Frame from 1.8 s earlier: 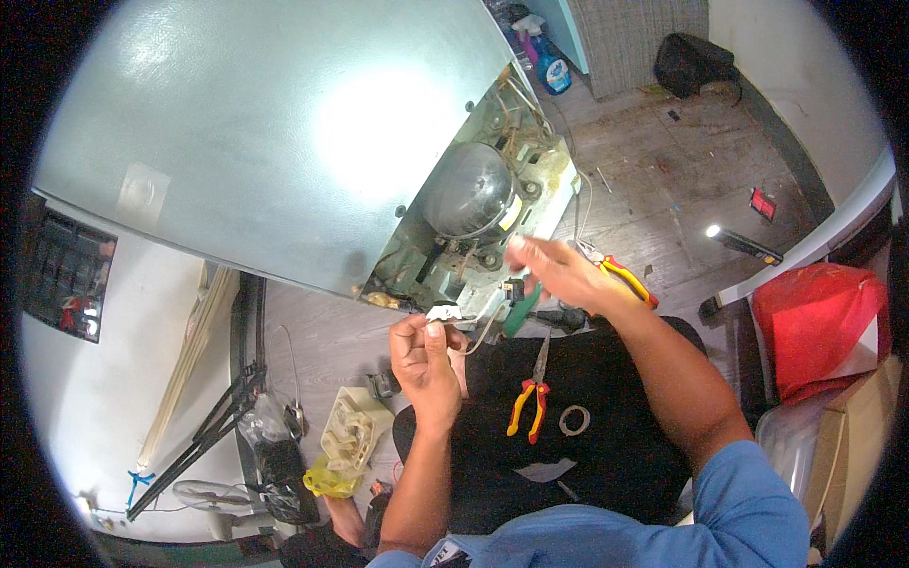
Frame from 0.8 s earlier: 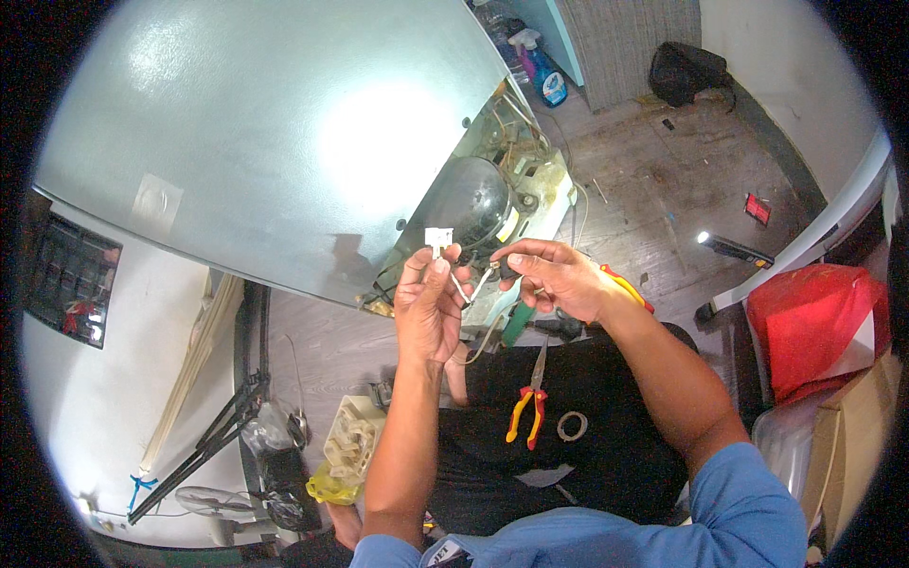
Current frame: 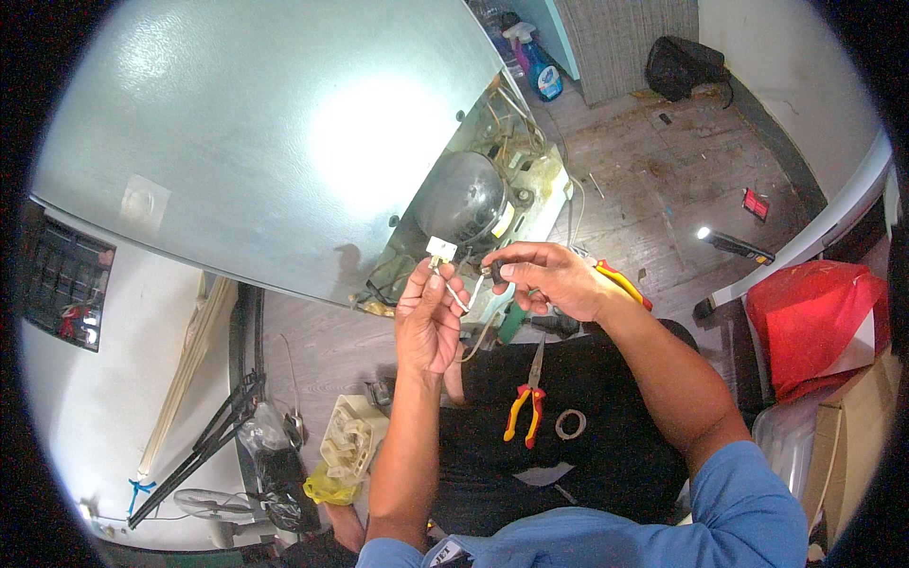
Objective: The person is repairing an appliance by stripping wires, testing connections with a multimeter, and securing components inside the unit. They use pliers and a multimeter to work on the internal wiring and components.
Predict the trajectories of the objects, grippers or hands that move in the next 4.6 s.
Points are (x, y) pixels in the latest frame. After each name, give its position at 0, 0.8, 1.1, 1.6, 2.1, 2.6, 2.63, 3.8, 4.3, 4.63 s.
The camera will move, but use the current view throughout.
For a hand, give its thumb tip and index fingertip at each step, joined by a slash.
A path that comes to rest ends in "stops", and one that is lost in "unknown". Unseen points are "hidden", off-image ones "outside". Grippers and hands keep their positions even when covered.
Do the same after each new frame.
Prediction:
black starter relay: (498, 271) (494, 287) (494, 293) (490, 313) (497, 346) (483, 363) (481, 356) (477, 391) (489, 410) (478, 412)
white and black overload protector: (442, 248) (421, 267) (436, 326) (431, 419) (431, 419) (431, 419) (431, 419) hidden hidden hidden
black cable with white wires: (466, 310) (458, 321) (447, 323) (432, 327) (429, 335) (434, 336) (433, 335) (427, 343) (429, 351) (429, 350)
left hand: (433, 281)/(432, 260) (420, 297)/(413, 275) (466, 334)/(451, 305) (474, 345)/(468, 325) (486, 359)/(481, 356) (469, 379)/(466, 376) (467, 378)/(464, 374) (451, 407)/(451, 389) (453, 424)/(464, 406) (440, 426)/(454, 409)
right hand: (505, 272)/(488, 265) (502, 291)/(483, 277) (501, 306)/(482, 289) (497, 323)/(484, 307) (493, 360)/(496, 342) (483, 385)/(478, 368) (478, 381)/(474, 364) (475, 409)/(481, 373) (486, 416)/(496, 392) (473, 413)/(483, 394)

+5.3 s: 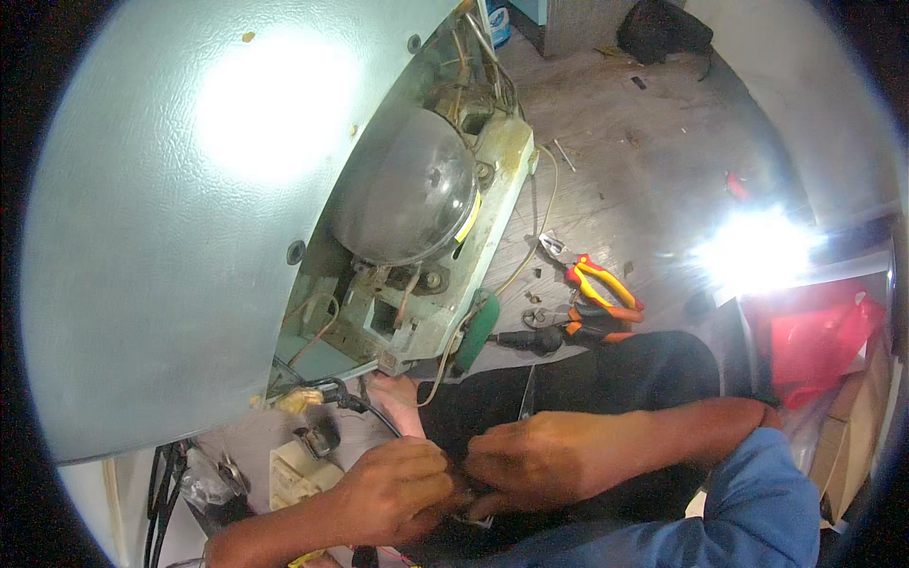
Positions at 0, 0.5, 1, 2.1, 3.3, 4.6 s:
black starter relay: hidden hidden hidden (470, 478) (470, 452) (480, 458)
red and yellow long-nose pliers: (528, 402) (528, 402) (528, 402) (528, 402) (528, 402) (596, 478)
black cable with white wires: (388, 423) (391, 423) (388, 417) (423, 433) (430, 410) (434, 414)
left hand: (448, 508)/(454, 489) (454, 515)/(465, 494) (460, 504)/(465, 481) (482, 486)/(464, 456) (467, 463)/(467, 436) (485, 471)/(488, 439)
right hand: (484, 515)/(487, 480) (490, 516)/(496, 485) (501, 512)/(495, 479) (489, 493)/(478, 472) (556, 297)/(577, 280) (591, 506)/(587, 474)

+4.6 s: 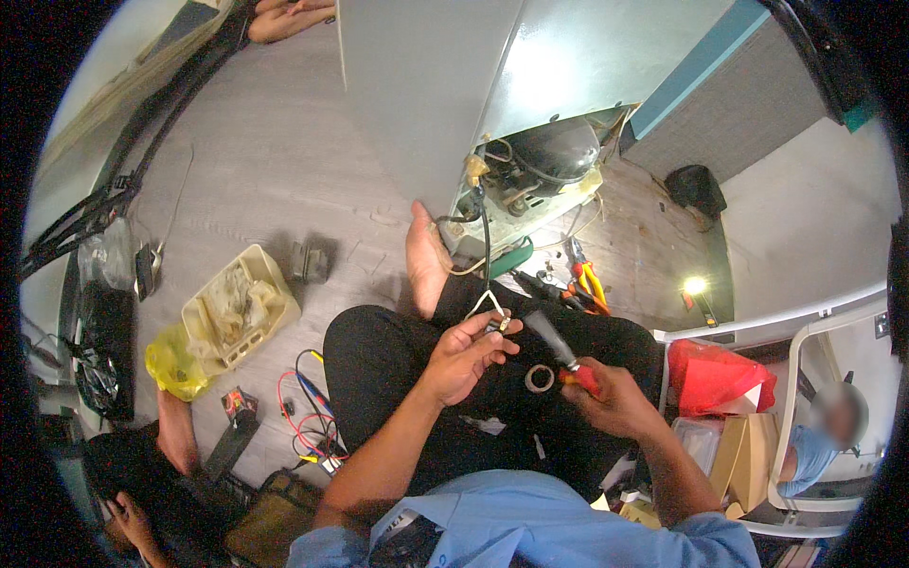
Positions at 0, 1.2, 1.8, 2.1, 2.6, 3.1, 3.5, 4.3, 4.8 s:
black starter relay: (494, 327) (493, 331) (495, 338) (491, 338) (491, 337) (487, 341) (484, 340) (491, 342) (496, 346)
red and yellow long-nose pliers: (577, 373) (566, 356) (570, 362) (565, 354) (552, 365) (549, 382) (544, 387) (552, 383) (556, 393)
black cable with white wires: (487, 271) (485, 276) (475, 293) (468, 298) (472, 303) stops
left hand: (496, 336)/(507, 315) (501, 340)/(508, 317) (524, 341)/(509, 334) (517, 345)/(516, 319) (513, 344)/(527, 316) (508, 352)/(505, 330) (505, 349)/(499, 330) (511, 352)/(505, 316) (505, 357)/(500, 321)
right hand: (568, 397)/(565, 375) (568, 370)/(576, 353) (575, 372)/(575, 354) (574, 359)/(568, 333) (553, 372)/(552, 343) (539, 389)/(544, 373) (528, 393)/(537, 383) (547, 394)/(544, 374) (544, 403)/(551, 393)

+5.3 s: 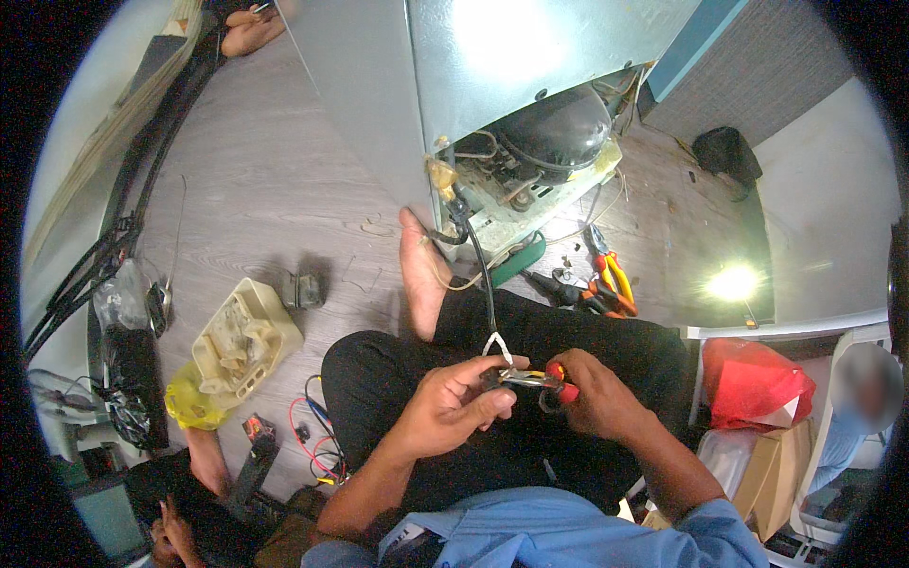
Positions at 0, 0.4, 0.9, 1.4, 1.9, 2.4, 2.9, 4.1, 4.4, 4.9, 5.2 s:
black starter relay: (493, 379) (496, 384) (506, 426) (265, 421) (281, 417) (324, 347) stops
black starter relay: hidden hidden hidden hidden hidden (305, 426) hidden hidden (289, 420) (412, 364) (485, 389)
red and yellow long-nose pliers: (560, 386) (565, 398) (640, 325) (552, 414) (556, 414) (579, 419) (572, 420) (547, 410) (541, 414) (577, 393) (592, 392)
black cable with white wires: (490, 307) (492, 307) (506, 272) stops
left hand: (510, 400)/(522, 364) (515, 402)/(528, 368) (518, 441)/(524, 406) (294, 410)/(277, 403) (307, 421)/(284, 416) (317, 426)/(294, 426) (295, 419)/(271, 412) (302, 434)/(295, 411) (299, 422)/(282, 411) (416, 387)/(402, 329) (475, 428)/(486, 336)
right hand: (568, 400)/(550, 364) (557, 412)/(552, 385) (590, 363)/(597, 345) (583, 377)/(583, 355) (576, 367)/(579, 355) (564, 374)/(569, 365) (565, 373)/(571, 365) (581, 363)/(581, 351) (576, 362)/(577, 356) (563, 366)/(568, 363) (557, 369)/(562, 366)

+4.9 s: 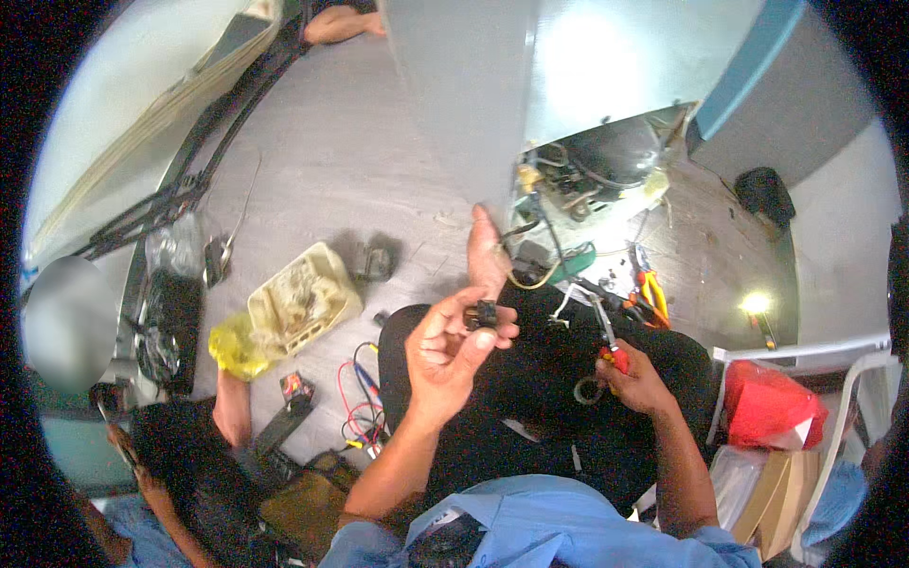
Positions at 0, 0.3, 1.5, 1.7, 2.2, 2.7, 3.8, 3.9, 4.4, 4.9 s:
black starter relay: (481, 315) (545, 333) (518, 310) (499, 298) (523, 305) (556, 316) (578, 338) (578, 337) (574, 334) (565, 328)
red and yellow long-nose pliers: (615, 355) (610, 356) (599, 378) (587, 388) (561, 358) stops
black cable with white wires: (562, 261) (562, 261) (562, 261) (562, 261) (562, 261) (558, 260) (544, 274) (544, 274) (539, 271) (532, 267)
left hand: (483, 333)/(476, 287) (536, 357)/(548, 296) (506, 311)/(523, 295) (490, 299)/(503, 286) (528, 314)/(529, 294) (566, 333)/(558, 308) (585, 359)/(578, 345) (585, 356)/(580, 346) (579, 348)/(579, 341) (573, 338)/(576, 330)
right hand: (598, 364)/(603, 363) (592, 365)/(596, 365) (578, 394)/(582, 393) (568, 403)/(577, 397) (582, 335)/(591, 326) (606, 294)/(604, 290) (596, 319)/(593, 318) (593, 321)/(590, 320) (583, 324)/(583, 321) (585, 323)/(579, 312)

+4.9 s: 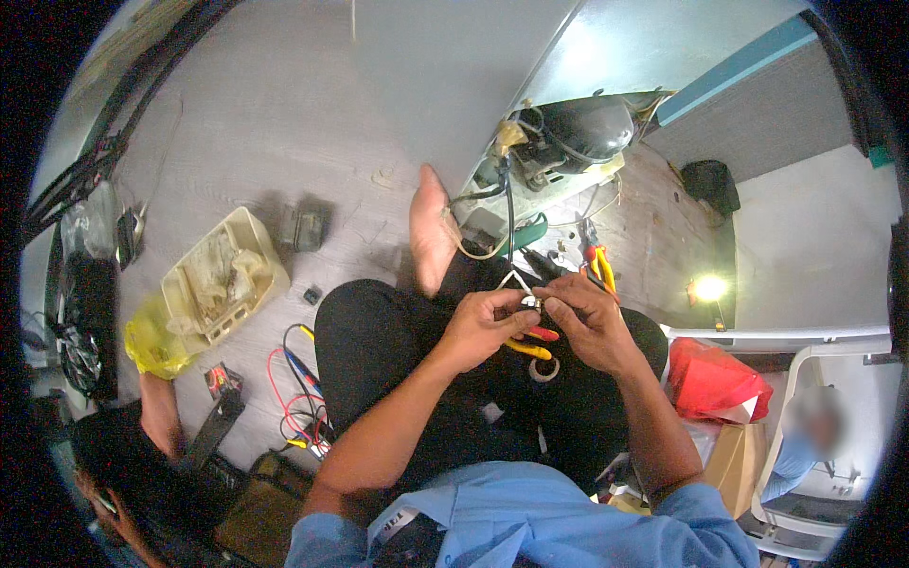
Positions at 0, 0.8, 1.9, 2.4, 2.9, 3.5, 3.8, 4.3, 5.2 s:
black starter relay: (528, 305) (586, 267) (552, 151) (515, 154) (462, 177) hidden hidden hidden hidden
white and black overload protector: (517, 303) (517, 303) (512, 129) (519, 129) (477, 163) (489, 151) (479, 150) (478, 136) hidden
black cable with white wires: (511, 241) (590, 274) (558, 153) (525, 138) (476, 170) (436, 205) (443, 207) (422, 206) (430, 209)
left hand: (537, 316)/(537, 307) (531, 264)/(593, 225) (553, 152)/(546, 147) (514, 165)/(528, 143) (478, 176)/(465, 163) (475, 177)/(467, 164) (495, 179)/(485, 170) (494, 142)/(476, 143) (502, 147)/(498, 149)
right hand: (553, 301)/(545, 289) (586, 280)/(584, 246) (556, 235)/(534, 241) (556, 237)/(534, 240) (550, 240)/(532, 250) (506, 185)/(513, 159) (500, 188)/(494, 169) (529, 198)/(516, 184) (529, 225)/(523, 207)

